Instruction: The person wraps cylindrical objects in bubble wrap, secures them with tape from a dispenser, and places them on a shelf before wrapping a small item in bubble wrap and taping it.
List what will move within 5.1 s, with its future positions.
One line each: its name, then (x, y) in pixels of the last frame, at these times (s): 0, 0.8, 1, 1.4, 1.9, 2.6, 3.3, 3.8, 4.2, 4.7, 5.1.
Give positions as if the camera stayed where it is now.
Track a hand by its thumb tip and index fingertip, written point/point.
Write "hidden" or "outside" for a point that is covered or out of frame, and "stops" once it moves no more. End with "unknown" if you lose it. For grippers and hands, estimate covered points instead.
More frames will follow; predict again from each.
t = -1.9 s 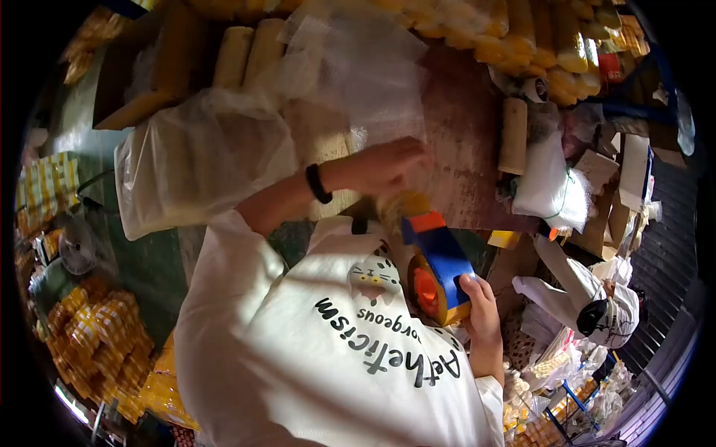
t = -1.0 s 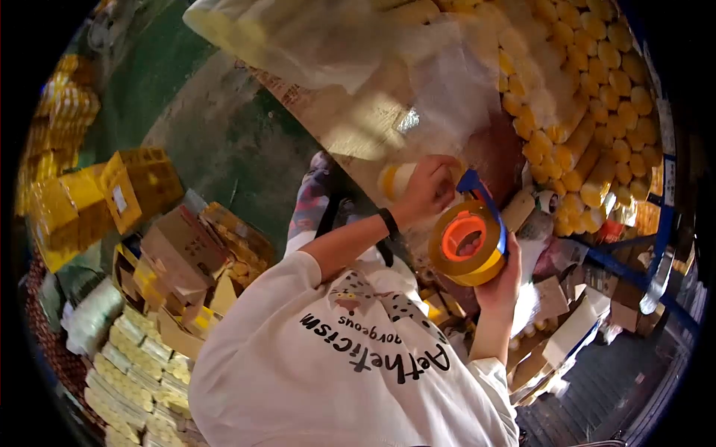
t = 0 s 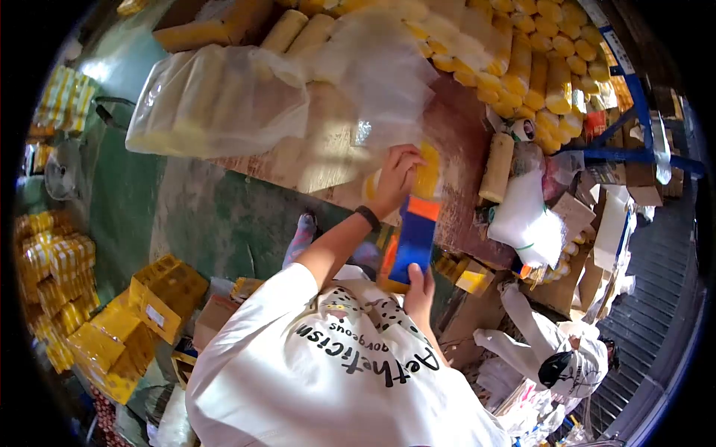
blue and orange tape dispenser: (409, 244) (393, 219) (395, 183) (347, 169) (408, 169) (415, 164) (423, 170) (425, 177) (448, 177) (443, 180) (417, 177)
bubble-wrapped roll with yellow tape: (407, 179) (413, 170) (362, 158) (333, 166) (337, 172) (344, 171) (355, 165) (347, 171) (353, 168) (394, 172) (363, 173)
left hand: (415, 166)/(422, 162) (430, 189)/(431, 160) (407, 137)/(395, 114) (299, 144)/(301, 145) (299, 158)/(302, 160) (339, 153)/(335, 145) (375, 183)/(376, 147) (374, 187)/(391, 150) (380, 189)/(398, 151) (397, 197)/(398, 144) (370, 146)/(365, 140)
right hand: (413, 264)/(410, 255) (387, 228)/(390, 222) (395, 198)/(405, 198) (346, 172)/(363, 165) (416, 176)/(422, 164) (423, 166)/(425, 163) (427, 171)/(428, 165) (430, 184)/(436, 172) (454, 181)/(449, 169) (452, 186)/(454, 178) (427, 184)/(425, 170)

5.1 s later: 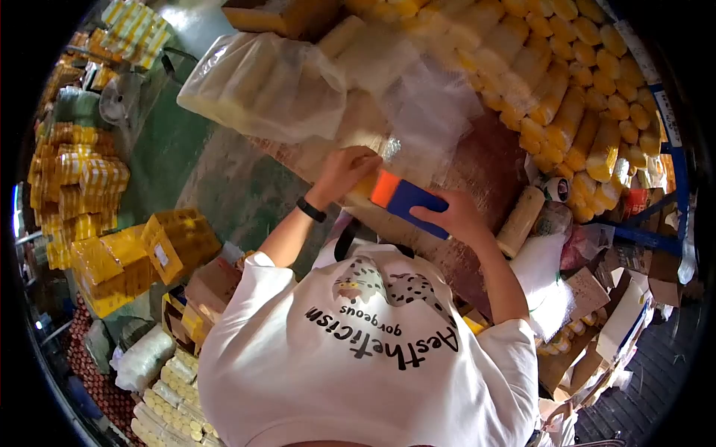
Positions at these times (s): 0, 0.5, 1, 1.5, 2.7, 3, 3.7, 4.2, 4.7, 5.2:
blue and orange tape dispenser: (409, 203) (407, 205) (338, 186) (368, 194) (392, 187) (418, 202) (402, 203) (401, 207) (417, 203) (457, 200)
bubble-wrapped roll with yellow tape: (362, 187) (358, 180) (308, 172) (322, 178) (326, 176) (346, 181) (355, 183) (360, 185) (387, 190) (380, 183)
left hand: (375, 162)/(374, 156) (354, 154)/(351, 147) (293, 159)/(286, 148) (302, 156)/(291, 150) (345, 197)/(357, 165) (357, 204)/(365, 163) (360, 160)/(362, 160) (367, 159)/(364, 158) (391, 167)/(387, 166) (384, 175)/(376, 154)
right hand: (415, 213)/(422, 199) (411, 212)/(419, 204) (336, 194)/(350, 182) (363, 195)/(379, 187) (380, 176)/(396, 170) (419, 201)/(434, 203) (404, 199)/(420, 202) (407, 207)/(418, 200) (421, 186)/(435, 184) (453, 193)/(469, 203)

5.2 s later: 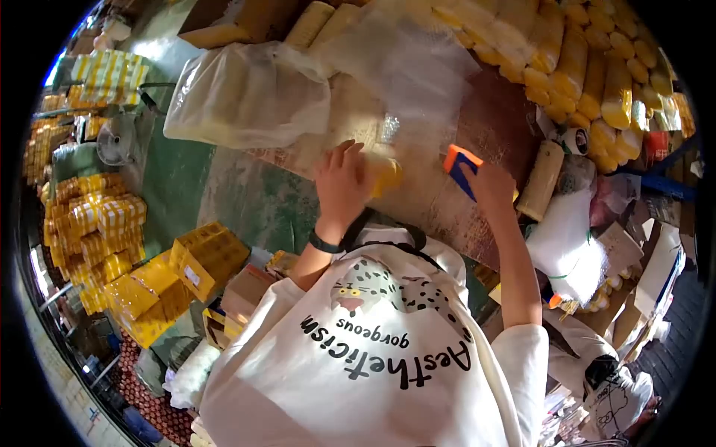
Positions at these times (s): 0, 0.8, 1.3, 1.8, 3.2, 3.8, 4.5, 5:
blue and orange tape dispenser: (468, 173) (485, 180) (481, 185) stops
bubble-wrapped roll with yellow tape: (375, 175) (335, 187) (336, 186) (344, 18) outside outside stops
paper-wrapped noodle roll with green lettering: (540, 180) (540, 180) (540, 180) (540, 180) (540, 180) (540, 180) (543, 174) (539, 202)
stack of bubble wrap bags: (414, 84) (414, 84) (414, 84) (414, 84) (414, 84) (414, 84) (402, 118) (398, 115)
left hand: (377, 166)/(364, 145) (297, 193)/(294, 184) (295, 188)/(312, 186) (284, 69)/(317, 52) (318, 178)/(319, 176) (362, 143)/(356, 129) (421, 184)/(414, 183) (458, 182)/(452, 183)
right hand: (461, 167)/(481, 174) (475, 186)/(494, 185) (362, 155)/(374, 147) (439, 32)/outside outside (402, 103)/(410, 89) (526, 186)/(560, 181) (568, 231)/(538, 208)

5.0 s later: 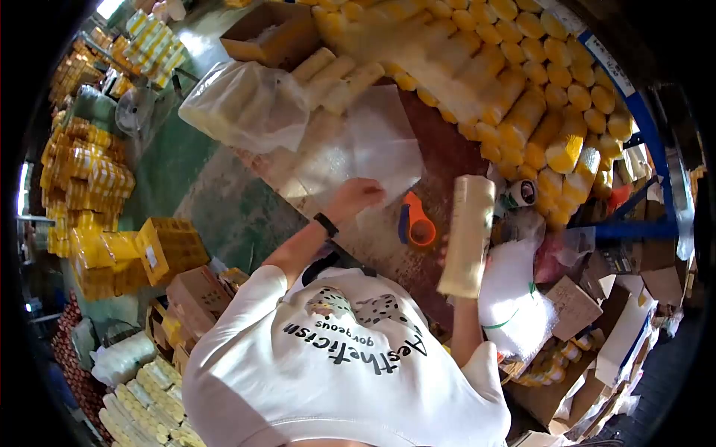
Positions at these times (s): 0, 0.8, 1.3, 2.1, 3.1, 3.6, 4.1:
paper-wrapped noodle roll with green lettering: (468, 236) (383, 252) (391, 251) (392, 254) (388, 278) (364, 238) (365, 223)
clear bubble wrap bag: (367, 156) (406, 197) (401, 200) (385, 199) (379, 225) (361, 236) (359, 211)
left hand: (382, 196)/(378, 198) (372, 171)/(378, 176) (358, 184)/(357, 180) (358, 176)/(356, 183) (355, 242)/(353, 240) (353, 195)/(351, 200) (358, 164)/(355, 163)
right hand: (490, 254)/(459, 232) (398, 256)/(392, 236) (385, 194)/(390, 191) (387, 208)/(381, 208) (405, 235)/(386, 236) (389, 233)/(394, 224) (378, 188)/(383, 175)

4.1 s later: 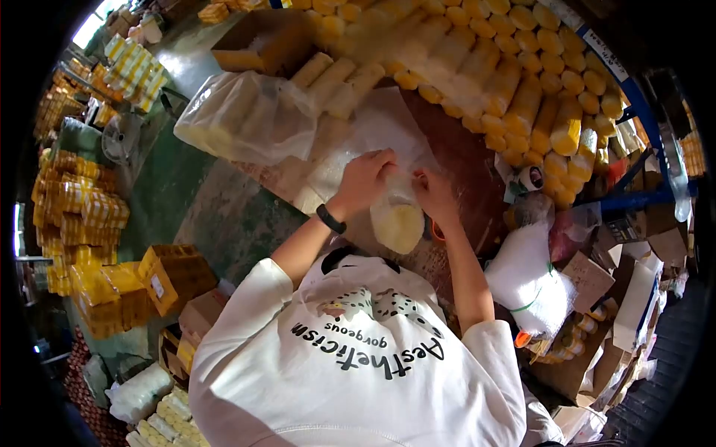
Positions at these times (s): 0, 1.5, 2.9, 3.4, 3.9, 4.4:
paper-wrapped noodle roll with green lettering: (397, 223) (339, 186) (346, 198) (340, 194) stops
clear bubble wrap bag: (397, 212) (342, 178) (346, 196) (341, 193) stops
left hand: (395, 165)/(390, 164) (309, 157)/(313, 153) (334, 188)/(331, 185) (368, 204)/(376, 187) (351, 217)/(363, 181) (281, 190)/(283, 183)
right hand: (411, 188)/(413, 174) (394, 192)/(396, 189) (389, 194)/(389, 193) (412, 197)/(424, 193) (397, 206)/(419, 192) (284, 194)/(287, 175)

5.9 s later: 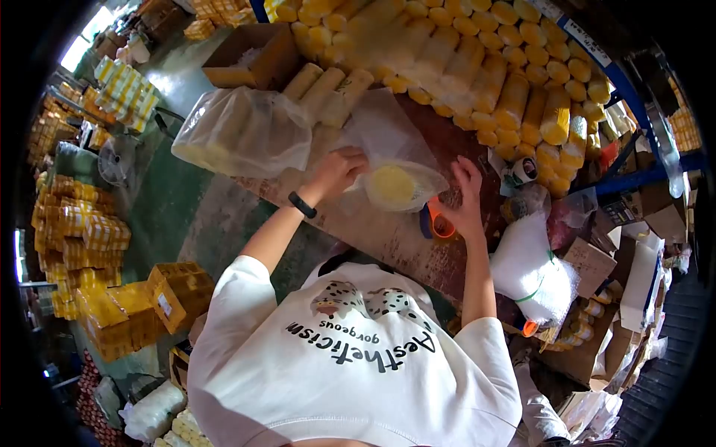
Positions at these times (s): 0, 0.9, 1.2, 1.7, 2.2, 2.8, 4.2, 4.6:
paper-wrapped noodle roll with green lettering: (392, 186) (365, 190) (366, 198) (334, 205) (345, 210) (332, 205) (342, 206) (339, 197)
clear bubble wrap bag: (397, 186) (365, 190) (366, 197) (334, 204) (345, 209) (332, 204) (341, 206) (336, 194)
left hand: (361, 164)/(361, 168) (366, 201)/(365, 178) (354, 177)/(348, 175) (297, 209)/(296, 206) (331, 203)/(328, 201) (293, 184)/(289, 175) (381, 216)/(385, 201) (371, 230)/(383, 226)
right hand: (434, 193)/(443, 167) (376, 191)/(374, 189) (401, 184)/(397, 170) (385, 210)/(381, 205) (382, 203)/(382, 197) (379, 197)/(386, 196) (409, 196)/(419, 191) (420, 224)/(442, 218)

